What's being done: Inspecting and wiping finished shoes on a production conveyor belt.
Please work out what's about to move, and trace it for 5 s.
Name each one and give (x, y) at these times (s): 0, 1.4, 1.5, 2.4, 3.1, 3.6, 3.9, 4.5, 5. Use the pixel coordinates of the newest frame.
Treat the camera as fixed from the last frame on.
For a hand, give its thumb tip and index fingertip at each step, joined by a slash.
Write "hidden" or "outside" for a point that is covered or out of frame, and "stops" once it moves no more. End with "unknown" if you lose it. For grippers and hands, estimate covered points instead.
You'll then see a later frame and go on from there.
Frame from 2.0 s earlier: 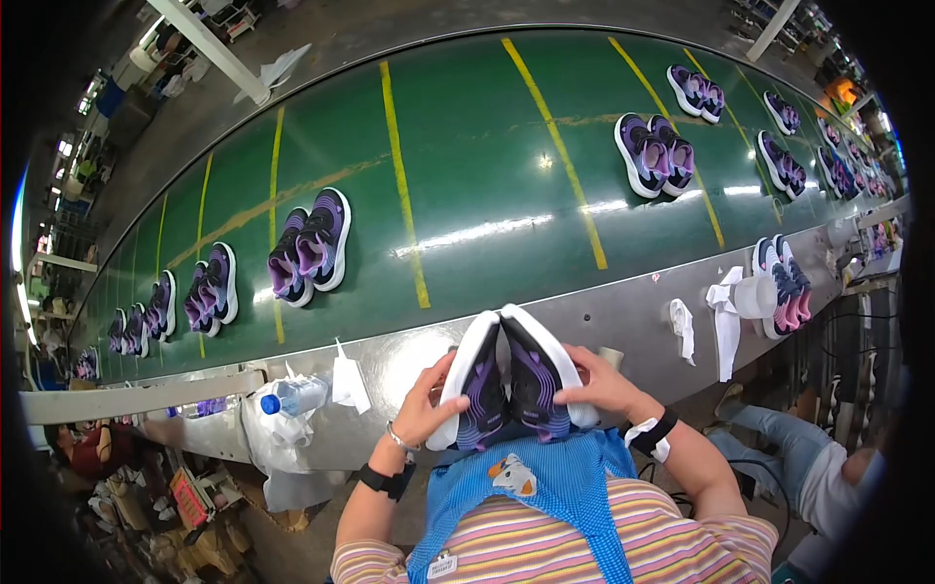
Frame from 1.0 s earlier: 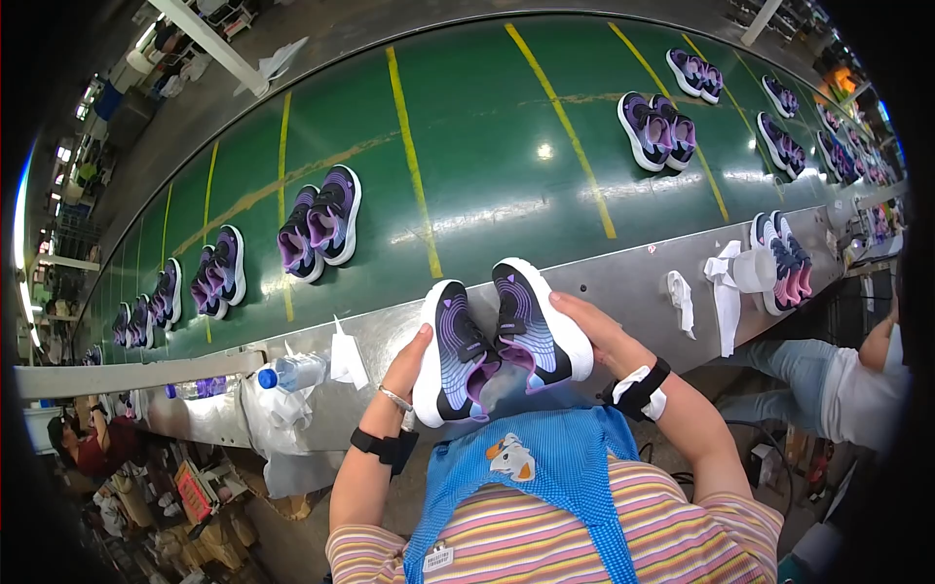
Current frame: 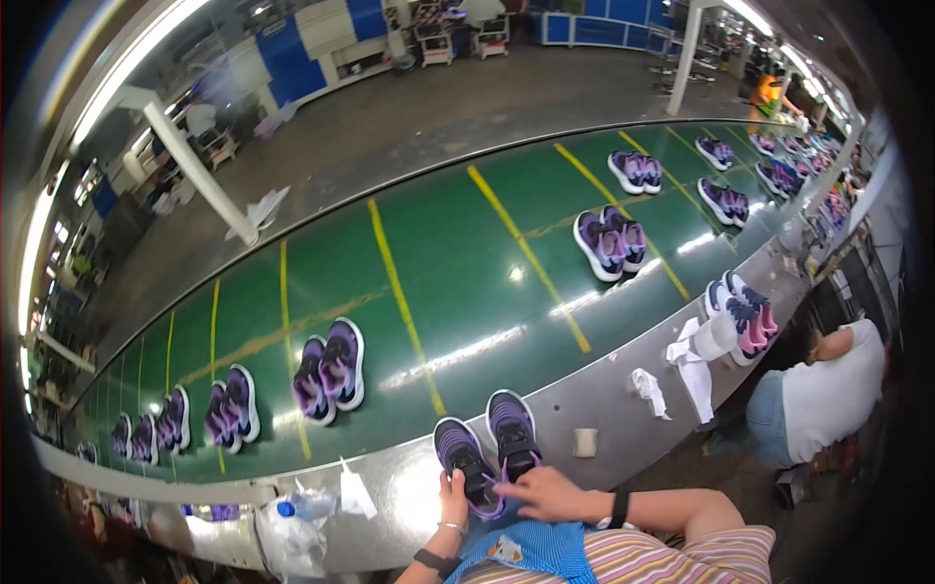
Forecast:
black and purple sneaker: (467, 464) (444, 229) stops
black and purple sneaker: (513, 435) (491, 213) stops
black and purple sneaker: (313, 381) (401, 454) (406, 458) (438, 475) (430, 493) (414, 498) (411, 498) (423, 488) (413, 484)
black and purple sneaker: (343, 364) (448, 445) (453, 450) (487, 461) (501, 476) (495, 478) (489, 475) (471, 470) (475, 459)
left hand: (455, 470)/(454, 466) (464, 508)/(448, 499) (468, 513)/(453, 502) (430, 492)/(433, 477) (426, 505)/(423, 483) (403, 511)/(389, 485) (393, 514)/(378, 490) (409, 493)/(402, 475) (393, 479)/(402, 471)
right hand: (521, 504)/(505, 487) (632, 500)/(660, 502) (625, 505)/(648, 508) (502, 469)/(490, 460) (517, 482)/(505, 457) (522, 489)/(514, 454) (520, 488)/(513, 453) (493, 471)/(487, 450) (491, 451)/(487, 437)

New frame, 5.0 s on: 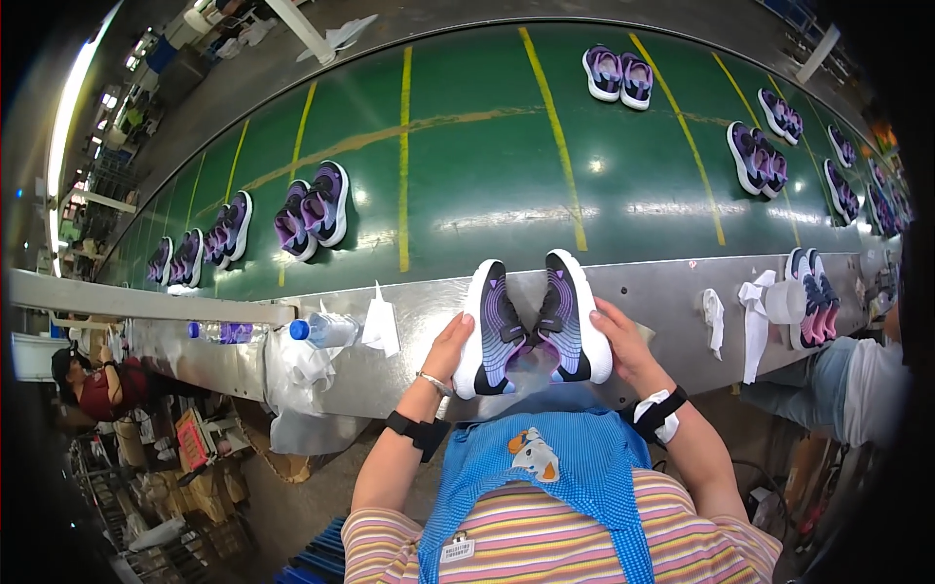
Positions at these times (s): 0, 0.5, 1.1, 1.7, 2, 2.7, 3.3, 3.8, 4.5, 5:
black and purple sneaker: (489, 330) (489, 308) (497, 304) (610, 155) (668, 155) stops
black and purple sneaker: (573, 317) (560, 296) (554, 288) (644, 159) (674, 171) stops
black and purple sneaker: (295, 220) (295, 220) (295, 220) (292, 208) (320, 218) (489, 334) (583, 330) (584, 342) (585, 356) (516, 319)
black and purple sneaker: (327, 204) (327, 204) (327, 204) (330, 195) (354, 190) (540, 332) (611, 407) (673, 417) (662, 442) (606, 355)
left hand: (468, 318)/(476, 314) (456, 300)/(490, 295) (475, 331)/(492, 330) (352, 241)/(333, 225) (377, 246)/(365, 232) (494, 339)/(483, 312) (610, 288)/(623, 254) (677, 315)/(691, 289) (552, 319)/(564, 296) (481, 333)/(488, 299)
right hand: (593, 314)/(586, 299) (592, 283)/(565, 278) (547, 369)/(540, 344) (639, 204)/(634, 181) (607, 226)/(607, 204) (520, 356)/(531, 322) (580, 367)/(609, 338) (633, 381)/(664, 357) (613, 405)/(622, 386) (585, 367)/(607, 330)

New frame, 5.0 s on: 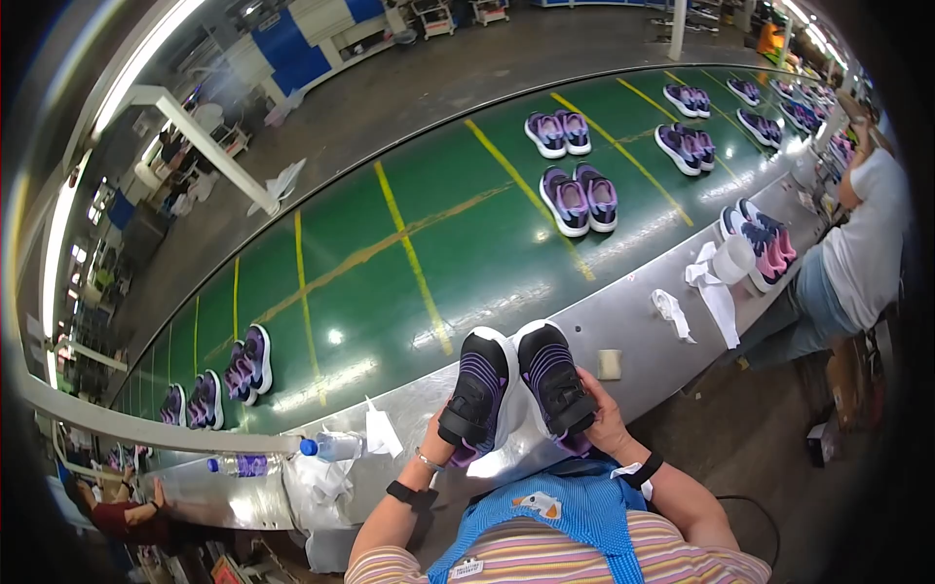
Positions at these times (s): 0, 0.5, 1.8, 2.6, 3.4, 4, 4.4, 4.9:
black and purple sneaker: (478, 391) (459, 411) (451, 386) (478, 388) (489, 163) (484, 156) stops
black and purple sneaker: (555, 384) (533, 383) (509, 354) (513, 360) (512, 149) stops
black and purple sneaker: (240, 374) (240, 374) (240, 374) (240, 374) (247, 347) (370, 365) (430, 393) (443, 411)
black and purple sneaker: (257, 359) (257, 359) (257, 359) (257, 359) (276, 342) (424, 342) (492, 391) (500, 395)
left hand: (466, 421)/(461, 389) (457, 444)/(425, 409) (419, 382)/(447, 375) (460, 411)/(478, 410) (288, 386)/(280, 378) (448, 412)/(431, 401) (454, 437)/(433, 422) (461, 429)/(467, 416)
right hand: (568, 411)/(574, 370) (556, 413)/(565, 364) (531, 336)/(512, 341) (533, 407)/(524, 382) (520, 174)/(505, 156) (479, 381)/(472, 341) (520, 425)/(524, 388) (525, 413)/(515, 405)

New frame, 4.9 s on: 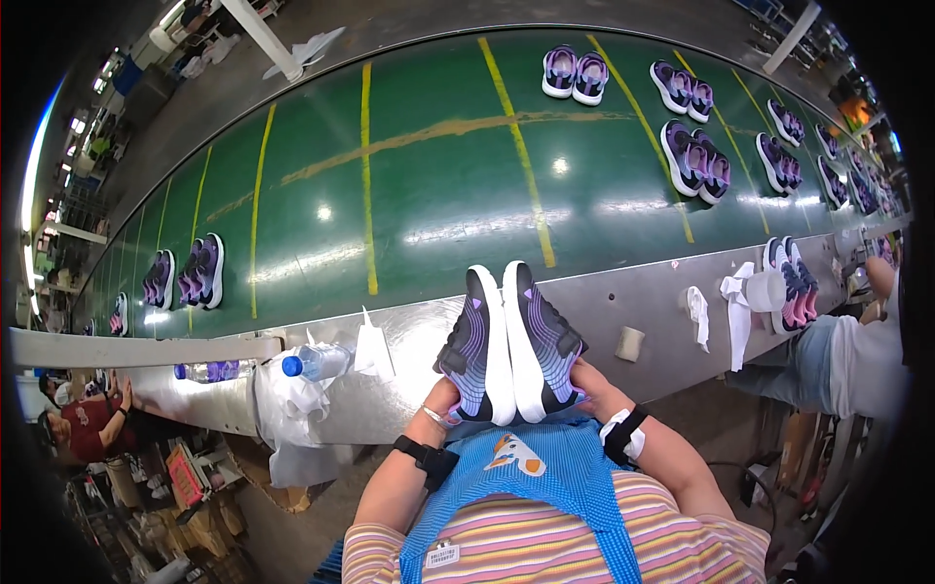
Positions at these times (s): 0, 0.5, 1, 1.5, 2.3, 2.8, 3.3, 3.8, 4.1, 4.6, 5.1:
black and purple sneaker: (479, 347) (468, 361) (460, 368) (464, 391) (547, 346) (481, 400) (463, 422) (470, 423) stops
small white wiping cloth: (697, 315) (697, 315) (697, 315) (697, 315) (758, 296) (666, 331) (481, 379) (478, 380) (495, 391) stops
left hand: (475, 361)/(483, 346) (465, 356)/(474, 339) (463, 369)/(478, 360) (445, 393)/(476, 405) (600, 319)/(617, 341) (468, 412)/(497, 415) (458, 434)/(483, 438) (464, 430)/(491, 433) stops
right hand: (551, 363)/(540, 350) (560, 358)/(549, 342) (549, 361)/(537, 354) (659, 324)/(666, 309) (761, 300)/(759, 299) (764, 277)/(765, 266) (478, 374)/(476, 367) (481, 375)/(477, 369) (485, 372)/(486, 367) (482, 376)/(480, 374) (483, 378)/(480, 374)

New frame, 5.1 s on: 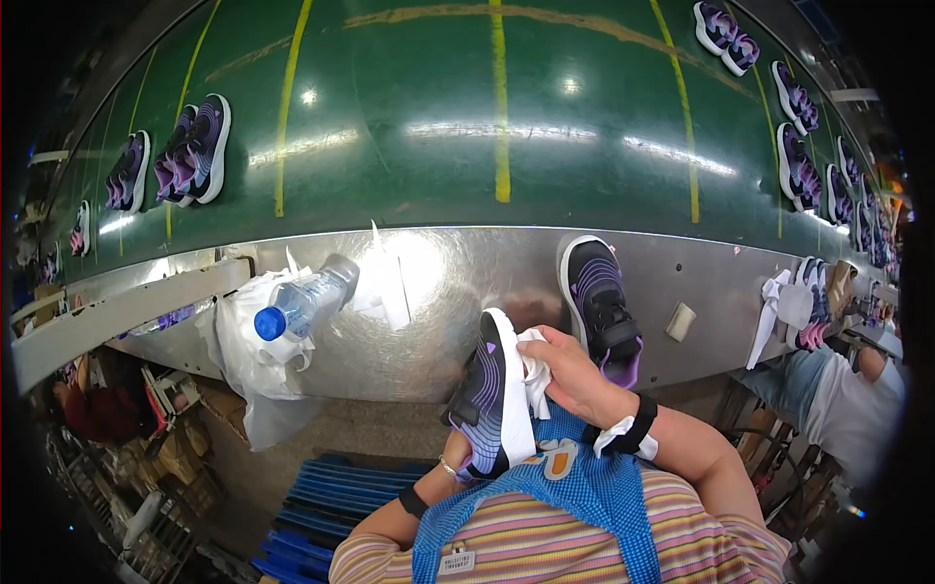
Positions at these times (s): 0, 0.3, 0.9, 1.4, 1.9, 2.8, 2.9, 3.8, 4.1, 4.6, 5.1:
small white wiping cloth: (535, 372) (536, 348) (527, 335) (532, 371) (496, 301) (568, 372) stops
left hand: (484, 394)/(513, 395) (490, 406)/(510, 398) (490, 433)/(502, 417) (465, 408)/(472, 371) (498, 407)/(474, 359) (500, 406)/(464, 352) (500, 406)/(463, 351) (510, 403)/(478, 348) (508, 404)/(476, 349) unknown
right hand: (522, 350)/(515, 342) (526, 354)/(523, 343) (522, 349)/(516, 335) (535, 371)/(518, 360) (494, 313)/(490, 306) (544, 361)/(536, 338) (546, 361)/(537, 338) (550, 349)/(537, 327) (549, 347)/(538, 332) (544, 348)/(532, 332) (542, 353)/(534, 344)

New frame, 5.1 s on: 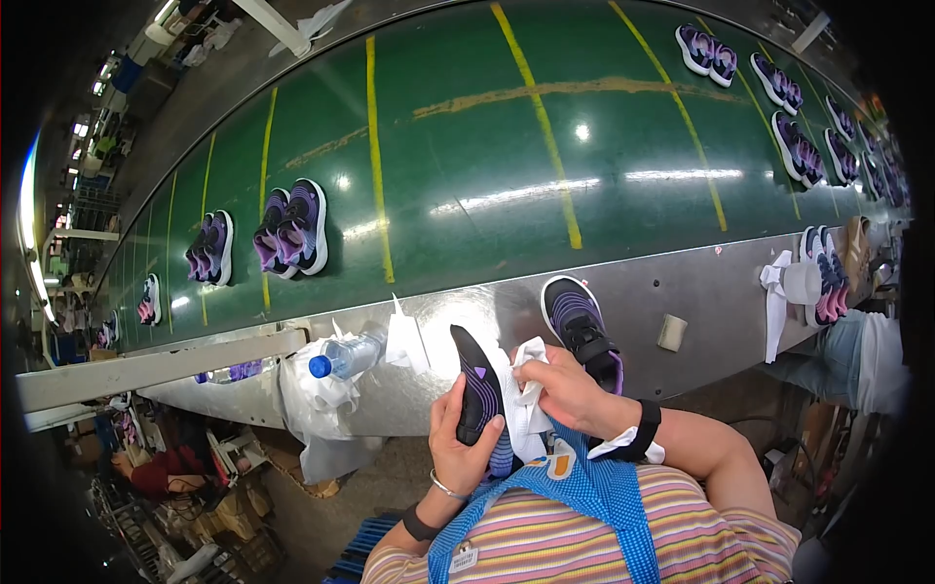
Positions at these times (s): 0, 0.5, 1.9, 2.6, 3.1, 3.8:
black and purple sneaker: (484, 399) (487, 395) hidden (492, 389) (505, 377) (487, 392)
small white wiping cloth: (530, 377) (536, 370) (533, 373) (547, 366) (728, 332) (535, 362)
right hand: (513, 368)/(508, 363) (522, 362)/(517, 355) (515, 369)/(514, 365) (531, 360)/(532, 355) (734, 314)/(727, 301) (526, 362)/(522, 348)

